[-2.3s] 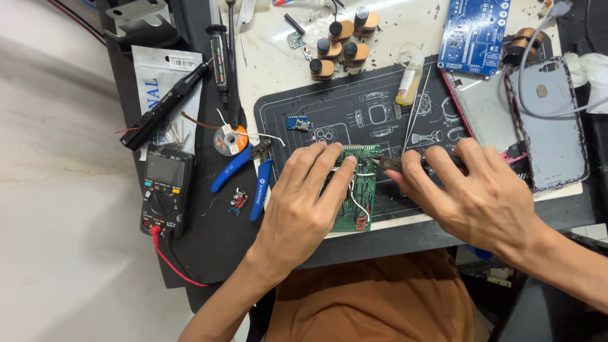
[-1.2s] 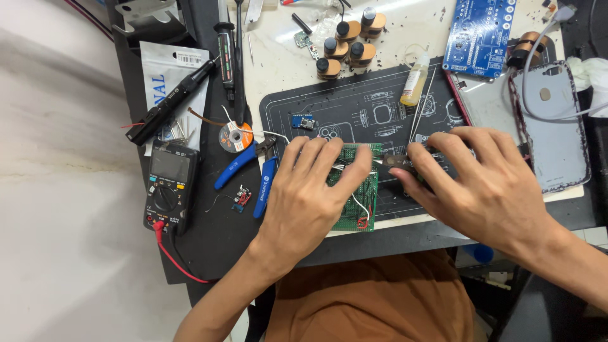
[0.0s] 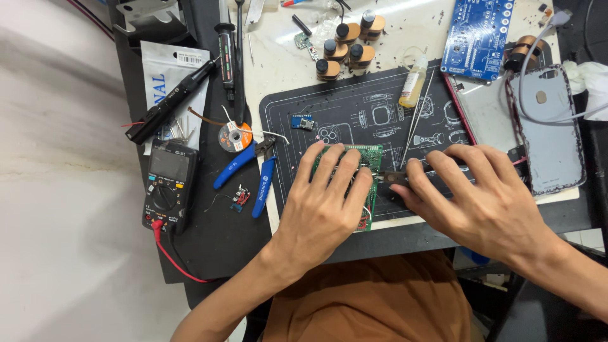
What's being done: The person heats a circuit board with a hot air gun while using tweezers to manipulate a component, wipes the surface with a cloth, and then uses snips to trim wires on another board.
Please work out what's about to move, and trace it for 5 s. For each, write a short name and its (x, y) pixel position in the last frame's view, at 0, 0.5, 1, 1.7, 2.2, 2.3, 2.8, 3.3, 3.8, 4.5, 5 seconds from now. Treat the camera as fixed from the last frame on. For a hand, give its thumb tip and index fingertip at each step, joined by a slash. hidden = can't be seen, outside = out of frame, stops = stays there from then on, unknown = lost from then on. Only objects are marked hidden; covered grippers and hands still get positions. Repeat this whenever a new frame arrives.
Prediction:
green perforated circuit board with wires: (348, 187) (350, 188) (348, 189) (347, 187) (346, 189) (346, 189) (346, 189) (351, 193) (363, 221) (365, 227) (361, 221)
pliers with black and green handles: (415, 182) (414, 182) (418, 185) (425, 184) (418, 186) (418, 186) (417, 186) (422, 189) (448, 188) (452, 189) (455, 187)
left hand: (356, 187)/(361, 168) (357, 188)/(361, 169) (355, 190)/(364, 170) (366, 187)/(370, 171) (362, 189)/(364, 165) (363, 189)/(364, 165) (365, 187)/(368, 165) (360, 187)/(359, 172) (358, 232)/(349, 223) (361, 232)/(357, 234) (362, 232)/(364, 222)
right hand: (402, 195)/(418, 164) (402, 194)/(417, 165) (408, 200)/(428, 170) (411, 194)/(432, 173) (405, 194)/(423, 173) (404, 194)/(422, 173) (403, 195)/(423, 173) (407, 197)/(426, 172) (429, 196)/(448, 172) (432, 196)/(450, 172) (436, 196)/(454, 171)

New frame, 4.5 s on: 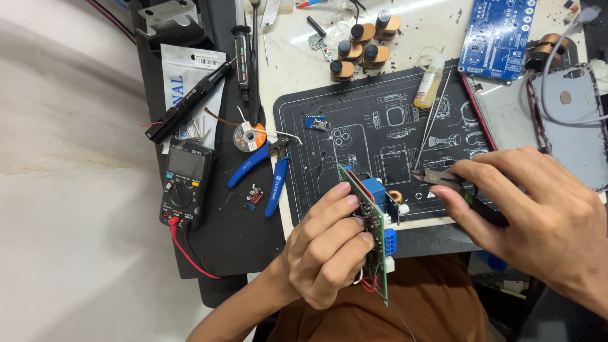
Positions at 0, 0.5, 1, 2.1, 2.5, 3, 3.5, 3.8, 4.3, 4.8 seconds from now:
green perforated circuit board with wires: (371, 226) (368, 220) (368, 200) (373, 200) (371, 200) (373, 199) (377, 199) (381, 199) (387, 204) (388, 203)
pliers with black and green handles: (464, 189) (466, 187) (451, 198) (464, 204) (440, 213) (433, 207) (422, 232) (420, 226) (446, 198) (426, 191)
left hand: (368, 231)/(363, 233) (369, 231)/(371, 221) (374, 197)/(376, 184) (345, 191)/(360, 180) (369, 225)/(347, 189) (360, 214)/(343, 191) (355, 259)/(351, 158) (359, 251)/(356, 164) (376, 265)/(360, 171) (377, 266)/(363, 168)
right hand: (443, 197)/(461, 172) (447, 197)/(465, 171) (434, 206)/(453, 181) (449, 215)/(468, 188) (427, 223)/(441, 191) (419, 221)/(431, 193) (433, 207)/(409, 232) (431, 207)/(407, 230) (431, 215)/(447, 182) (412, 202)/(429, 173)

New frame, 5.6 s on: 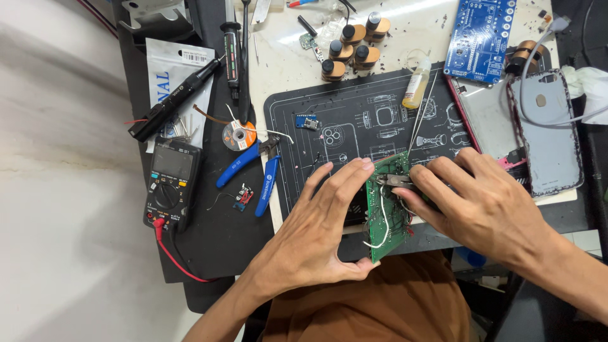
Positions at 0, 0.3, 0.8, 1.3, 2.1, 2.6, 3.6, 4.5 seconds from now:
green perforated circuit board with wires: (388, 205) (387, 203) (388, 203) (390, 203) (391, 203) (400, 202) stops
pliers with black and green handles: (418, 187) (418, 187) (416, 184) (415, 185) (428, 178) (421, 189) (417, 190) (413, 186)
right hand: (404, 197)/(421, 178) (405, 201)/(423, 179) (408, 198)/(414, 172) (410, 198)/(416, 174) (417, 189)/(429, 162) (409, 197)/(422, 175) (406, 197)/(416, 177) (408, 194)/(421, 182)

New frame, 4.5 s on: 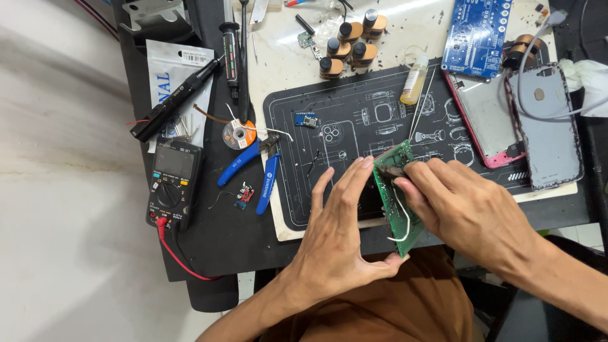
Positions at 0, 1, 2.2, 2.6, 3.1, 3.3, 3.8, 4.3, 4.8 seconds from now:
green perforated circuit board with wires: (399, 199) (383, 200) (387, 201) (389, 202) (387, 201) (388, 201) (392, 202) (388, 205) (387, 203)
pliers with black and green handles: (409, 181) (398, 181) (409, 198) (414, 201) (417, 201) (417, 203) (424, 211) (462, 182) (409, 192)
left hand: (400, 260)/(366, 168) (363, 258)/(348, 162) (365, 258)/(359, 166) (368, 259)/(365, 172) (369, 259)/(367, 180) (369, 258)/(368, 179) (367, 256)/(378, 187) (362, 256)/(365, 174) (362, 259)/(361, 166)
right hand: (405, 189)/(417, 178) (386, 192)/(398, 167) (402, 213)/(411, 186) (406, 215)/(419, 192) (411, 219)/(423, 192) (412, 220)/(423, 193) (412, 225)/(427, 199) (439, 195)/(450, 182) (404, 203)/(407, 176)

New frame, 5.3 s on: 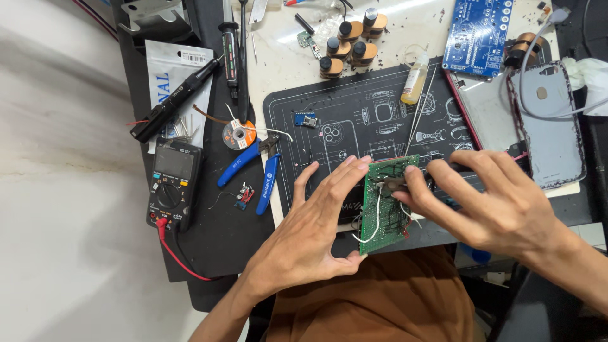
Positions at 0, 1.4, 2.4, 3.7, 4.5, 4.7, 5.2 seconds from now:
green perforated circuit board with wires: (388, 203) (401, 200) (382, 201) (384, 201) (382, 159) (364, 144) (365, 146)
pliers with black and green handles: (418, 185) (418, 195) (439, 176) (438, 178) (520, 206) (436, 217) (398, 197)
left hand: (361, 258)/(363, 167) (397, 265)/(362, 171) (353, 253)/(348, 161) (338, 212)/(382, 161) (367, 202)/(349, 127) (362, 183)/(326, 121) (363, 187)/(337, 143)
right hand: (407, 199)/(412, 170) (404, 205)/(416, 185) (423, 186)/(440, 171) (435, 195)/(445, 160) (496, 209)/(514, 183) (426, 223)/(439, 201) (386, 205)/(397, 182)

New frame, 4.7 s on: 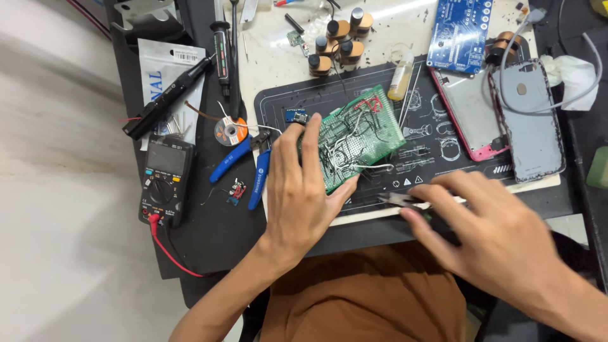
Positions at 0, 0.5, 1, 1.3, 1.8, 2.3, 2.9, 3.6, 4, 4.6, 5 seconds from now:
green perforated circuit board with wires: (353, 140) (356, 143) (357, 141) (361, 143) (353, 147) (356, 146) (362, 145) (362, 144) (365, 145) (361, 143) (366, 144)
pliers with black and green handles: (423, 210) (387, 191) (386, 190) (391, 193) (439, 188) (407, 181) (417, 127) (432, 168) (401, 196) (393, 191) (392, 190)
left hand: (353, 179)/(317, 117) (355, 183)/(327, 138) (360, 183)/(331, 138) (359, 182)/(331, 135) (360, 183)/(329, 129) (351, 187)/(331, 131) (353, 189)/(334, 133) (360, 186)/(336, 141) (365, 190)/(340, 160) (363, 192)/(353, 165) (362, 195)/(352, 167)
right hand: (413, 216)/(425, 194) (376, 199)/(386, 177) (376, 201)/(386, 183) (380, 201)/(398, 190) (427, 196)/(442, 177) (396, 189)/(394, 162) (410, 130)/(416, 106) (416, 174)/(429, 148) (388, 202)/(397, 181) (381, 200)/(393, 180) (381, 198)/(395, 180)

